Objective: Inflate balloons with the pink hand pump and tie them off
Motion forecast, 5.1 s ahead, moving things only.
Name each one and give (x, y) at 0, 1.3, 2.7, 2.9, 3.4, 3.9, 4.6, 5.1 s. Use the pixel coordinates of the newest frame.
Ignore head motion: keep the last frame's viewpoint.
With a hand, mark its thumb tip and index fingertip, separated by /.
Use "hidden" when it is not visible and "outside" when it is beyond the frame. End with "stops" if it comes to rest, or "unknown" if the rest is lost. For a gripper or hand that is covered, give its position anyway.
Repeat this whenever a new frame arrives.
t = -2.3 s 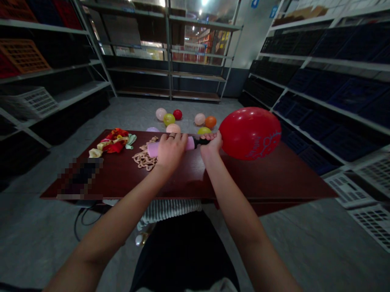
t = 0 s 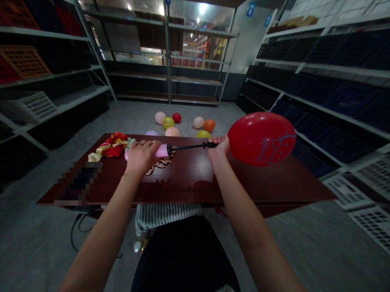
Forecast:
red Hello Kitty balloon: (261, 139) (262, 138) (272, 134) (265, 144) (262, 137) (271, 130) (251, 142) (254, 129)
pink hand pump: (149, 152) (157, 158) (157, 155) (153, 149) (166, 141) (162, 154) (153, 147) (170, 150)
left hand: (160, 154)/(160, 145) (169, 159)/(166, 153) (168, 156)/(166, 148) (163, 151)/(163, 144) (177, 137)/(180, 135) (173, 158)/(172, 150) (164, 145)/(167, 140) (180, 151)/(179, 143)
right hand: (225, 135)/(224, 141) (227, 136)/(229, 143) (228, 136)/(227, 141) (227, 137)/(227, 142) (219, 131)/(219, 138) (220, 133)/(220, 141) (224, 133)/(224, 140) (214, 130)/(214, 138)

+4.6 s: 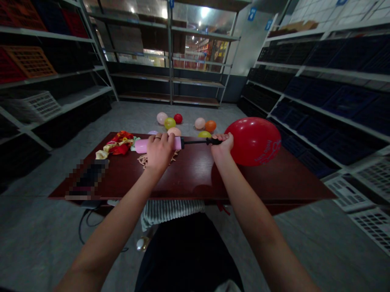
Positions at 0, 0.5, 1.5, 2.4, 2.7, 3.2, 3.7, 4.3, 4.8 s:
red Hello Kitty balloon: (253, 141) (256, 129) (264, 139) (273, 133) (272, 137) (259, 132) (274, 128) (263, 141) (253, 130)
pink hand pump: (159, 145) (175, 148) (160, 139) (160, 151) (153, 144) (170, 144) (165, 156) (155, 142) (173, 152)
left hand: (170, 143)/(172, 138) (185, 149)/(184, 142) (173, 137)/(177, 133) (173, 154)/(171, 145) (165, 146)/(167, 137) (182, 141)/(184, 138) (178, 157)/(175, 150) (167, 140)/(170, 136) (184, 151)/(183, 144)
right hand: (227, 133)/(228, 139) (217, 130)/(218, 137) (225, 133)/(226, 139) (233, 130)/(232, 137) (230, 133)/(229, 139) (215, 131)/(215, 138) (226, 132)/(225, 139) (228, 135)/(229, 141) (214, 129)/(213, 137)

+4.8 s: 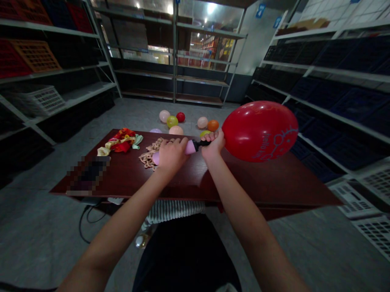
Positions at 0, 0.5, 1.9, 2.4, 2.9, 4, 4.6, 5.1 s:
red Hello Kitty balloon: (260, 131) (267, 129) (215, 85) (187, 111) (184, 113) (179, 115) (196, 124) (195, 124)
pink hand pump: (175, 152) (162, 155) (196, 183) (208, 197) (206, 193) (223, 166) (220, 159) (220, 159)
left hand: (187, 151)/(186, 144) (175, 158)/(172, 150) (202, 127)/(202, 140) (198, 141)/(201, 147) (194, 139)/(198, 146) (186, 142)/(186, 148) (187, 147)/(187, 152) (185, 149)/(185, 152)
right hand: (218, 129)/(217, 138) (228, 130)/(229, 138) (193, 124)/(203, 135) (182, 147)/(192, 152) (180, 149)/(188, 154) (191, 162)/(189, 160) (193, 148)/(186, 139) (191, 150)/(186, 141)

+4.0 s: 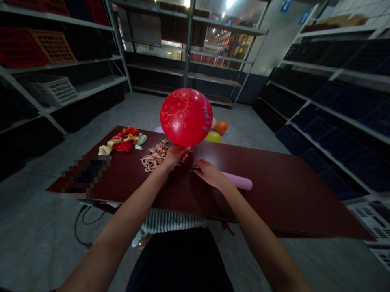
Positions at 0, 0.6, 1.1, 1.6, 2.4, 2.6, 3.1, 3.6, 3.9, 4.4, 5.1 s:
red Hello Kitty balloon: (186, 117) (204, 127) (204, 127) (204, 128) (201, 127) (202, 127) (207, 126) (213, 126) (209, 116) (194, 112) (188, 114)
pink hand pump: (232, 180) (228, 171) stops
short beige string: hidden hidden hidden hidden hidden hidden (185, 150) (197, 129) (199, 132) (191, 128) (201, 123)
left hand: (191, 147)/(191, 153) (192, 152)/(192, 157) (190, 154)/(190, 157) (189, 155)/(190, 158) (195, 151)/(193, 147) (182, 161)/(183, 157) (188, 144)/(186, 145) (205, 115)/(206, 118) (206, 118)/(209, 113) (201, 119)/(202, 108) (203, 120)/(208, 118)
right hand: (195, 169)/(194, 167) (199, 153)/(192, 143) (196, 155)/(192, 146) (195, 154)/(191, 154) (200, 148)/(196, 150) (201, 147)/(198, 148) (204, 144)/(201, 144) (208, 141)/(205, 140) (210, 128)/(208, 129) (200, 120)/(197, 122) (199, 123)/(194, 121)

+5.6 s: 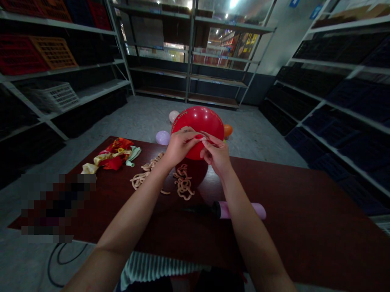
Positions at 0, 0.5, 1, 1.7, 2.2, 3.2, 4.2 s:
red Hello Kitty balloon: (198, 129) (197, 130) (203, 129) (213, 128) (207, 134) (193, 114) (199, 123)
short beige string: (202, 140) (205, 134) (203, 136) (197, 144) (202, 142) (222, 144) (212, 141)
left hand: (205, 139)/(207, 139) (205, 135)/(209, 134) (201, 129)/(201, 133) (203, 128)/(206, 132) (206, 132)/(207, 136) (221, 158)/(226, 154) (210, 134)/(204, 136)
right hand: (202, 140)/(198, 133) (208, 133)/(208, 136) (210, 133)/(208, 139) (192, 149)/(192, 154) (207, 140)/(205, 145) (222, 134)/(231, 141) (217, 138)/(215, 142)

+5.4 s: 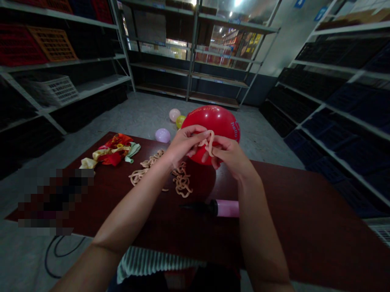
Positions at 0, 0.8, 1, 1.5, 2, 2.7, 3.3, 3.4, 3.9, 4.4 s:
red Hello Kitty balloon: (211, 130) (215, 121) (214, 115) (213, 113) (213, 113) (216, 112) (209, 104) (212, 105) (221, 110) (232, 109)
short beige string: (210, 140) (219, 131) (220, 128) (212, 132) (208, 137) (215, 134) (211, 134) (206, 134) (195, 129) (202, 127)
left hand: (213, 132)/(209, 136) (215, 137)/(220, 130) (213, 137)/(221, 130) (209, 135)/(209, 133) (206, 134)/(205, 138) (210, 140)/(209, 135) (209, 131)/(210, 132) (205, 126)/(205, 129) (187, 110)/(193, 124) (200, 119)/(203, 117)
right hand: (204, 145)/(201, 144) (215, 131)/(212, 134) (217, 133)/(213, 133) (217, 134)/(212, 134) (212, 138)/(205, 136) (213, 131)/(210, 135) (210, 132)/(203, 134) (206, 133)/(202, 136) (202, 138)/(201, 145) (205, 135)/(203, 140)

